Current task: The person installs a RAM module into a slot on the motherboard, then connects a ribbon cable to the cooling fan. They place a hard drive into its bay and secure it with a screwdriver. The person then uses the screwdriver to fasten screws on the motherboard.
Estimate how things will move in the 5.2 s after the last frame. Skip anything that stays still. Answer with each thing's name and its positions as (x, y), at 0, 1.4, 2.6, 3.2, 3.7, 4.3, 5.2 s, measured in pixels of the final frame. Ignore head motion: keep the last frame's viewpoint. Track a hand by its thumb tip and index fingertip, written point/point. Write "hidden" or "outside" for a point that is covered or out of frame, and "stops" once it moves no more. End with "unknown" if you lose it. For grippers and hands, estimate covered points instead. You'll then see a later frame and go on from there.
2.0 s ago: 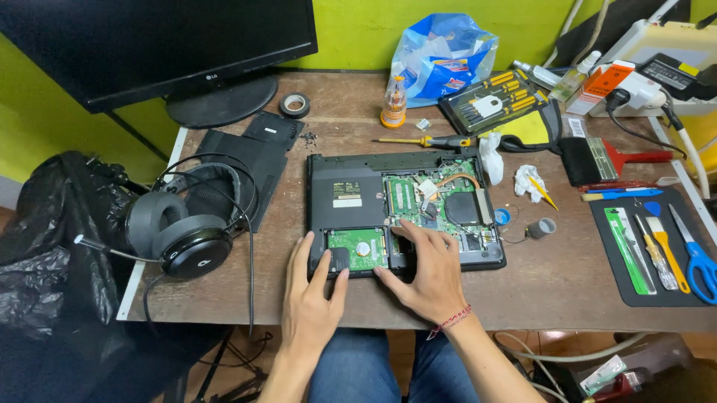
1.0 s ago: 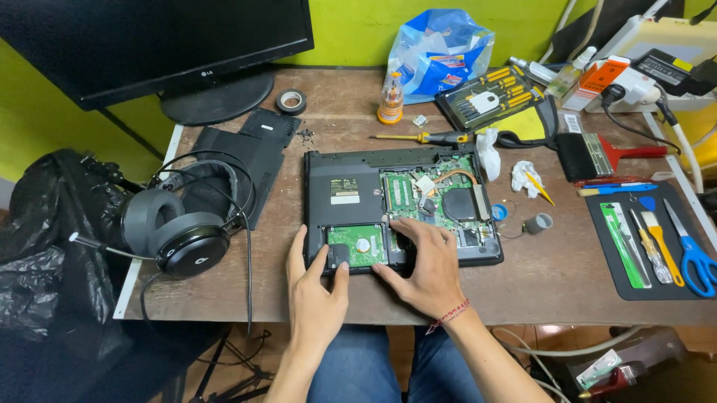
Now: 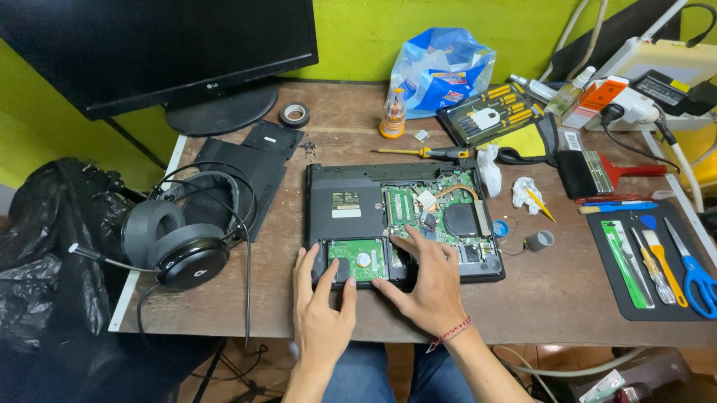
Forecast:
yellow and black screwdriver: (425, 152) (423, 151) (349, 132) (350, 132) (352, 157) (358, 172) (350, 199)
left hand: (350, 279)/(339, 261) (330, 177)/(334, 167) (308, 177)/(300, 169) (302, 175)/(299, 168) (307, 170)/(293, 154) (287, 175)/(289, 166) (294, 257)/(294, 240)
right hand: (374, 281)/(407, 227) (434, 158)/(427, 151) (359, 139)/(358, 135) (363, 140)/(360, 135) (371, 162)/(363, 159) (375, 175)/(367, 173) (366, 201)/(361, 198)

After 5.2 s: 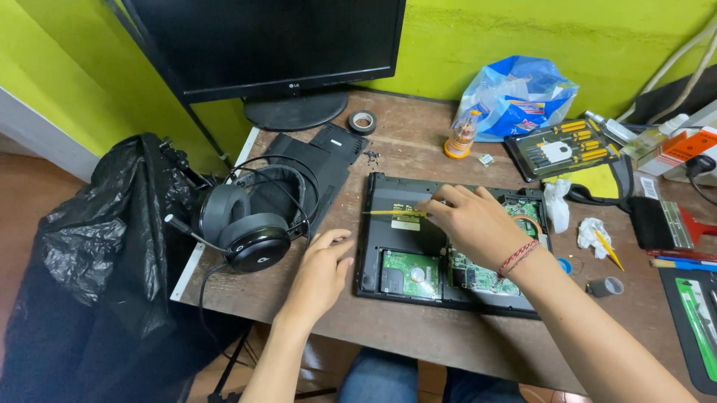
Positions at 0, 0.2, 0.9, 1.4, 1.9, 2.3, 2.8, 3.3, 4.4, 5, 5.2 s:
yellow and black screwdriver: (418, 213) (410, 216) (367, 228) (371, 219) (371, 222) (366, 221) (371, 221) (387, 207) (507, 239) (515, 248) (527, 229)
tiny screw: hidden hidden hidden hidden hidden hidden hidden (361, 233) (426, 247) (444, 255) (474, 254)
left hand: (351, 260)/(352, 244) (344, 256)/(350, 239) (350, 259)/(352, 246) (352, 254)/(350, 239) (355, 257)/(354, 242) (355, 256)/(351, 243) (362, 258)/(351, 242) (361, 243)/(362, 242) (424, 255)/(418, 240) (435, 258)/(439, 253) (463, 257)/(465, 246)
right hand: (433, 218)/(428, 213) (418, 222)/(420, 210) (362, 220)/(370, 218) (370, 209)/(376, 210) (367, 211)/(375, 213) (361, 199)/(380, 208) (369, 201)/(383, 212) (386, 201)/(388, 202) (519, 238)/(509, 228) (526, 258)/(521, 240) (526, 231)/(540, 203)

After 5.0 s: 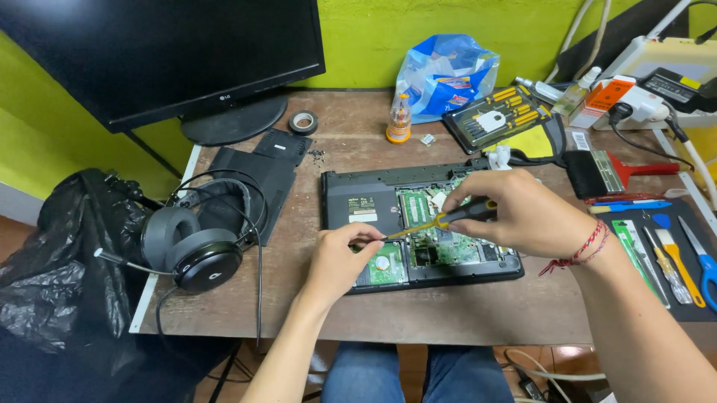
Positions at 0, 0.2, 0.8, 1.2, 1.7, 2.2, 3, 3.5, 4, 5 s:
yellow and black screwdriver: (441, 221) (445, 201) (424, 191) (420, 201) (423, 202) (419, 205) (426, 212) (422, 216) (424, 218) (421, 212)
tiny screw: (383, 238) (410, 232) (417, 234) hidden hidden hidden hidden hidden hidden hidden
left hand: (381, 243)/(384, 237) (407, 237)/(407, 226) (411, 235)/(411, 225) (404, 243)/(411, 235) (407, 243)/(413, 235) (405, 238)/(411, 229) (425, 253)/(424, 230) (417, 234)/(418, 227) (419, 233)/(422, 228) (422, 237)/(423, 233)
right hand: (452, 228)/(446, 211) (445, 203)/(452, 174) (418, 169)/(412, 142) (414, 179)/(407, 155) (418, 180)/(411, 158) (412, 185)/(404, 161) (408, 194)/(428, 178) (418, 204)/(423, 202) (420, 204)/(425, 197) (387, 200)/(441, 186)

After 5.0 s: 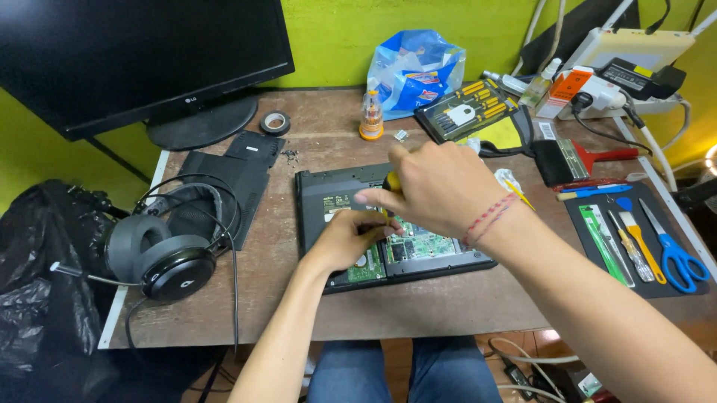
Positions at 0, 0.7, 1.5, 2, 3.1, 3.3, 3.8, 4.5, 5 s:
left hand: (396, 233)/(398, 229) (400, 236)/(399, 230) (400, 238)/(399, 231) (315, 196)/(314, 184) (306, 210)/(301, 190) stops
right hand: (355, 198)/(409, 181) (380, 190)/(410, 186) (373, 189)/(411, 181) (386, 203)/(393, 196) (397, 200)/(383, 184) (391, 202)/(375, 184) (393, 198)/(380, 181) (395, 210)/(385, 188) (422, 188)/(409, 162)

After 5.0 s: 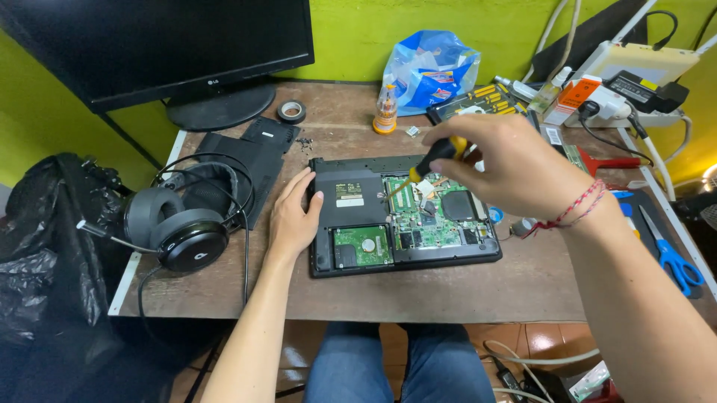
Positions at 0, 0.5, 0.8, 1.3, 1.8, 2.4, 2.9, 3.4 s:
yellow and black screwdriver: (416, 175) (497, 190) (493, 207) (507, 244) (500, 245) (477, 249) (493, 236) (491, 226)
black laptop with exposed motherboard: (402, 214) (404, 213) (400, 213) (401, 215) (394, 214) (370, 216) (368, 216) (380, 215)
left hand: (319, 193)/(314, 174) (319, 194)/(316, 174) (320, 195)/(312, 176) (334, 220)/(316, 199) (318, 222)/(312, 197) (299, 214)/(288, 195) (293, 218)/(283, 198) (304, 217)/(298, 197)
right hand: (442, 164)/(430, 140) (488, 213)/(489, 208) (486, 219)/(492, 229) (482, 257)/(499, 268) (477, 257)/(492, 270) (451, 261)/(471, 274) (460, 242)/(473, 236) (464, 235)/(479, 251)

